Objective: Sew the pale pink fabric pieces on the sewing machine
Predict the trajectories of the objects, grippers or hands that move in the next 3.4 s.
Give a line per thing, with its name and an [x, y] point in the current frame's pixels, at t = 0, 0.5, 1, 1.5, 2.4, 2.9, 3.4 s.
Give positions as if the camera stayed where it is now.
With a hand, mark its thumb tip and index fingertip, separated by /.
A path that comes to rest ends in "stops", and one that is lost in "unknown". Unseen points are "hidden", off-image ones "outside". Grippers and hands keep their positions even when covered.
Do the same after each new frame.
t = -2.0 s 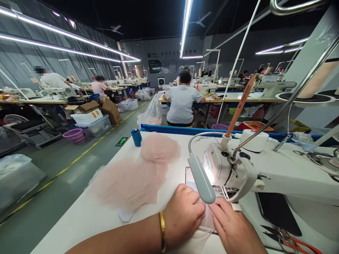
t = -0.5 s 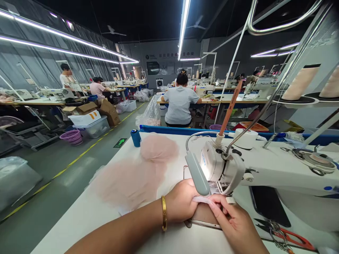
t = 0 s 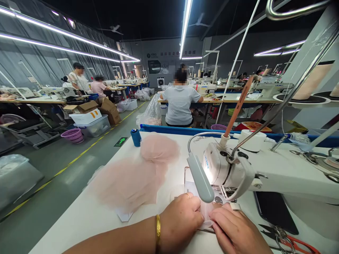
sheer pale pink fabric piece: [207, 213] [204, 210] [203, 208] [203, 203] [213, 211] [208, 215] [207, 211]
left hand: [197, 224]/[192, 227] [200, 214]/[198, 216] [199, 208]/[199, 213] unknown
right hand: [219, 220]/[214, 227] [220, 217]/[207, 212] [219, 216]/[206, 208] [217, 210]/[205, 197] [236, 207]/[223, 201] [224, 219]/[207, 211] [227, 217]/[208, 205]

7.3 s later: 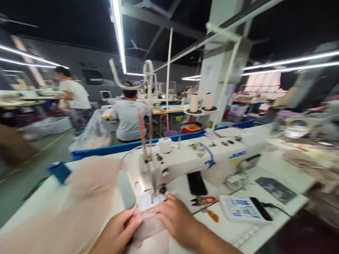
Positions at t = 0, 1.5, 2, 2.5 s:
sheer pale pink fabric piece: [149, 226] hidden hidden [153, 232]
right hand: [157, 215]/[152, 215] [160, 224]/[154, 224] [166, 216]/[156, 206] [163, 216]/[162, 212]

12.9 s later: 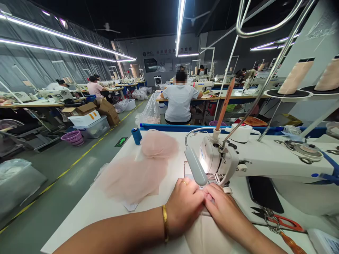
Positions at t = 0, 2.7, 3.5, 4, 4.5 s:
sheer pale pink fabric piece: [207, 227] hidden hidden hidden [207, 194]
right hand: [204, 194]/[207, 204] [198, 192]/[209, 194] unknown

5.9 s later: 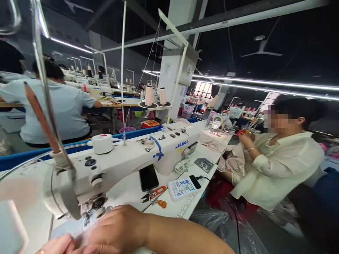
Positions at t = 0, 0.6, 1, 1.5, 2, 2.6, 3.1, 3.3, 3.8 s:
sheer pale pink fabric piece: hidden hidden hidden outside outside outside [90, 246] outside outside

